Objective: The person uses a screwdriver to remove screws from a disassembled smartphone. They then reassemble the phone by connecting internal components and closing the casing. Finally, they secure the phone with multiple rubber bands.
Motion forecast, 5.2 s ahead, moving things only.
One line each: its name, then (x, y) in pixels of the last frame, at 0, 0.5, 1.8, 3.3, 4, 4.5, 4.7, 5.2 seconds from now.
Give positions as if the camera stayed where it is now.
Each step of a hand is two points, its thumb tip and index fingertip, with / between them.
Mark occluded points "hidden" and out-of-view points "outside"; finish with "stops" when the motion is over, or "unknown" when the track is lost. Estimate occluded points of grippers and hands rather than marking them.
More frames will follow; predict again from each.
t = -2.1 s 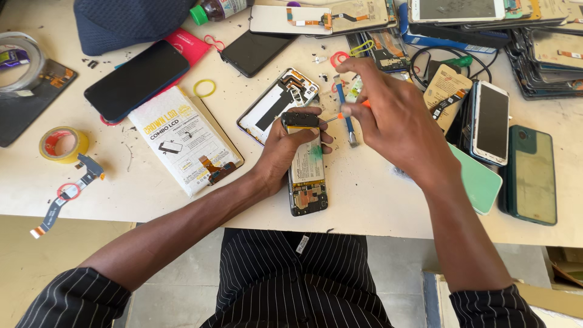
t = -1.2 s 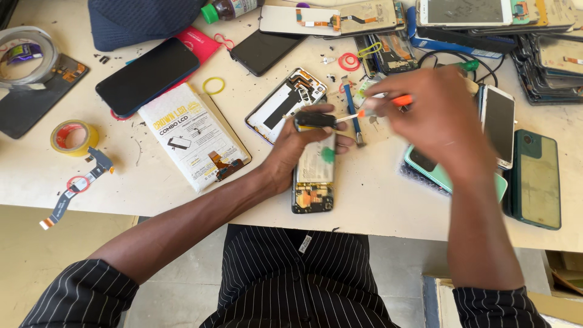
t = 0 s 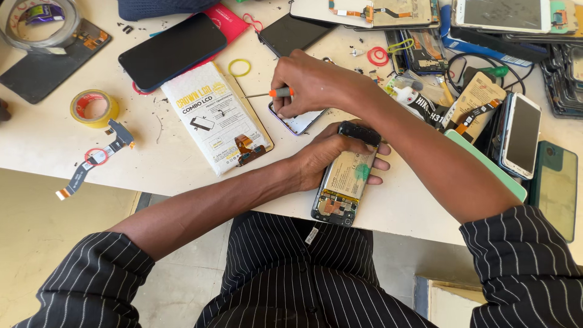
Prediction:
orange-handled screwdriver: (281, 92) (326, 76) (381, 127) (400, 122) (399, 123) (392, 119) stops
left hand: (370, 150)/(384, 136) (370, 158)/(383, 130) (371, 171)/(380, 120) (369, 128)/(372, 123) (368, 127)/(370, 123) (367, 131)/(369, 124) stops
right hand: (284, 117)/(285, 108) (321, 87)/(330, 77) (356, 142)/(357, 126) (394, 125)/(388, 119) (388, 129)/(386, 118) (382, 128)/(385, 118) (394, 133)/(380, 108) (381, 119)/(377, 85)

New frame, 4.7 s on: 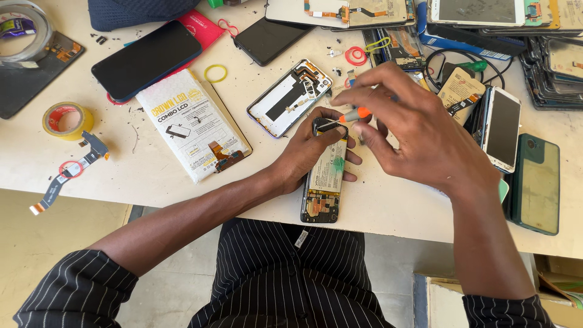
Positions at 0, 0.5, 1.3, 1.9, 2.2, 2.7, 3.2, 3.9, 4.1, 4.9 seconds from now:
opened smartphone with exposed battery: (324, 172) (324, 171) (324, 172) (323, 174) (322, 173) (325, 175) (327, 177) (320, 124) (343, 167) (333, 182)
orange-handled screwdriver: (356, 114) (359, 115) (356, 118) (355, 119) (355, 118) (359, 120) (403, 91) hidden hidden (379, 131)
left hand: (342, 130)/(342, 122) (342, 130)/(342, 121) (342, 131)/(342, 122) (339, 132)/(340, 122) (340, 133)/(340, 121) (341, 135)/(342, 125) (352, 151)/(353, 135) (294, 84)/(311, 69) (264, 82)/(336, 116) (349, 166)/(362, 173)
right hand: (361, 131)/(344, 106) (348, 117)/(340, 83) (348, 108)/(347, 76) (342, 115)/(351, 82) (348, 114)/(354, 80) (350, 126)/(347, 77) (390, 92)/(397, 80) (350, 147)/(341, 110) (365, 155)/(343, 137) (312, 101)/(313, 85)

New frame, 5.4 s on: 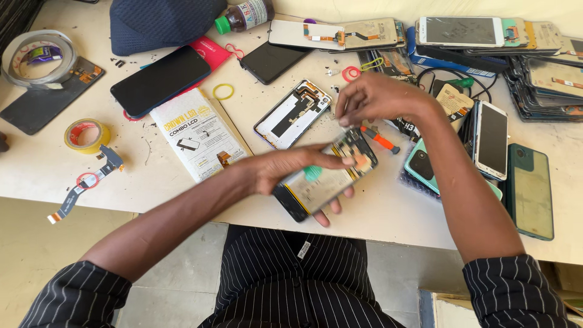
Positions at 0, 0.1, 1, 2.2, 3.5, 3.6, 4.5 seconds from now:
opened smartphone with exposed battery: (325, 175) (314, 160) (273, 108) (269, 106) (286, 107) (296, 111) (322, 130)
phone back cover with white and black inside: (293, 115) (293, 115) (293, 115) (328, 120) (354, 112) (354, 117) (367, 122)
small SIM card tray: (325, 119) (328, 122) (351, 145) hidden hidden hidden hidden
left hand: (349, 163)/(353, 168) (338, 143)/(342, 157) (299, 89)/(279, 94) (274, 64)/(285, 85) (288, 67)/(307, 82) (296, 74)/(316, 82) (324, 119)/(327, 107)
right hand: (347, 126)/(344, 121) (346, 117)/(334, 111) (335, 88)/(336, 77) (326, 120)/(311, 101) (354, 105)/(348, 94) (355, 108)/(348, 92) (347, 109)/(350, 95)

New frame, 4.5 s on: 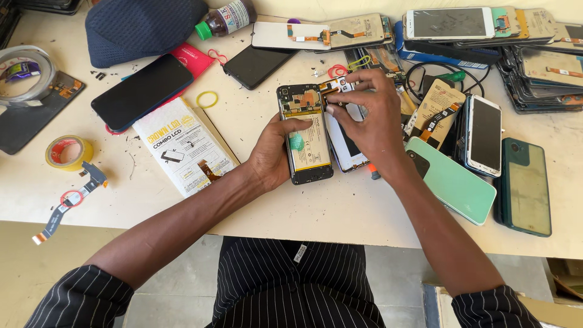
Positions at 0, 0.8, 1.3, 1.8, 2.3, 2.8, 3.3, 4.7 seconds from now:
phone back cover with white and black inside: (346, 126) (344, 123) (339, 119) (342, 116) (343, 113) (339, 114) stops
left hand: (306, 123)/(309, 110) (302, 124)/(302, 112) (309, 131)/(310, 121) (314, 133)/(320, 123) (313, 131)/(317, 122) (312, 132)/(316, 124) (315, 135)/(316, 123) (318, 136)/(311, 109)
right hand: (329, 111)/(331, 96) (332, 109)/(336, 100) (323, 117)/(330, 111) (321, 116)/(330, 114) (323, 115)/(331, 113) (321, 117)/(329, 112) (318, 121)/(327, 109) (322, 119)/(329, 115)

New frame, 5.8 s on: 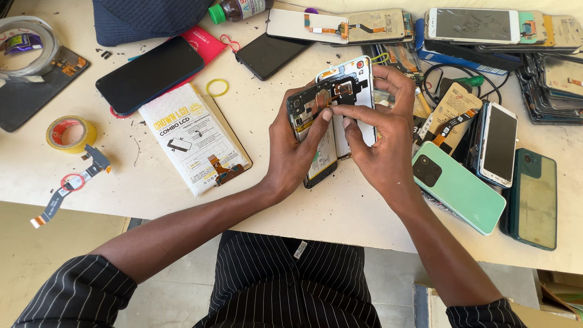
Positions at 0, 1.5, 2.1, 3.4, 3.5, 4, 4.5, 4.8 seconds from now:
opened smartphone with exposed battery: (313, 138) (318, 142) (296, 123) (277, 115) (285, 123) (301, 138) (306, 147) (306, 149)
phone back cover with white and black inside: (349, 108) (359, 124) (338, 106) (313, 100) (325, 112) (346, 130) (352, 145) (350, 147)
small silver metal bracket strip: hidden hidden hidden hidden (376, 106) (380, 104) (345, 130) (332, 125)
left hand: (328, 111)/(318, 87) (330, 118)/(325, 113) (302, 90)/(298, 89) (273, 79)/(282, 81) (285, 90)/(295, 95) (301, 102)/(316, 86) (323, 109)/(326, 94) (303, 92)/(328, 99)
right hand: (350, 126)/(332, 108) (338, 118)/(346, 109) (349, 98)/(359, 79) (357, 124)/(350, 111) (378, 102)/(369, 97) (389, 89)/(393, 70) (358, 110)/(355, 100) (342, 129)/(338, 113)

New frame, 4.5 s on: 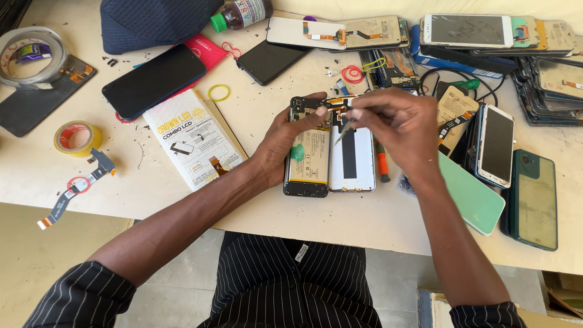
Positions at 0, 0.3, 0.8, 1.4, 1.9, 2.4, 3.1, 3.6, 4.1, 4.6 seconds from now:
opened smartphone with exposed battery: (308, 148) (308, 150) (307, 149) (310, 149) (309, 151) (310, 150) (312, 148) (311, 147) (311, 150) (270, 120)
phone back cover with white and black inside: (352, 146) (350, 148) (350, 148) (352, 149) (352, 150) (353, 149) (358, 146) (356, 145) (359, 148) (317, 116)
small silver metal bracket strip: (344, 130) (332, 126) (316, 125) (322, 112) (320, 128) (326, 127) hidden hidden hidden hidden
left hand: (323, 111)/(327, 97) (304, 95)/(328, 101) (286, 88)/(329, 99) (293, 91)/(330, 101) (291, 90)/(331, 101) (316, 110)/(331, 99) (318, 106)/(333, 95) (320, 106)/(334, 93) (332, 126)/(334, 99) (285, 96)/(285, 69)
right hand: (357, 111)/(354, 102) (342, 130)/(338, 115) (329, 132)/(324, 121) (335, 126)/(336, 113) (330, 135)/(329, 125) (331, 136)/(328, 122) (342, 129)/(358, 99) (338, 128)/(350, 99) (346, 118)/(362, 84) (348, 108)/(344, 89)

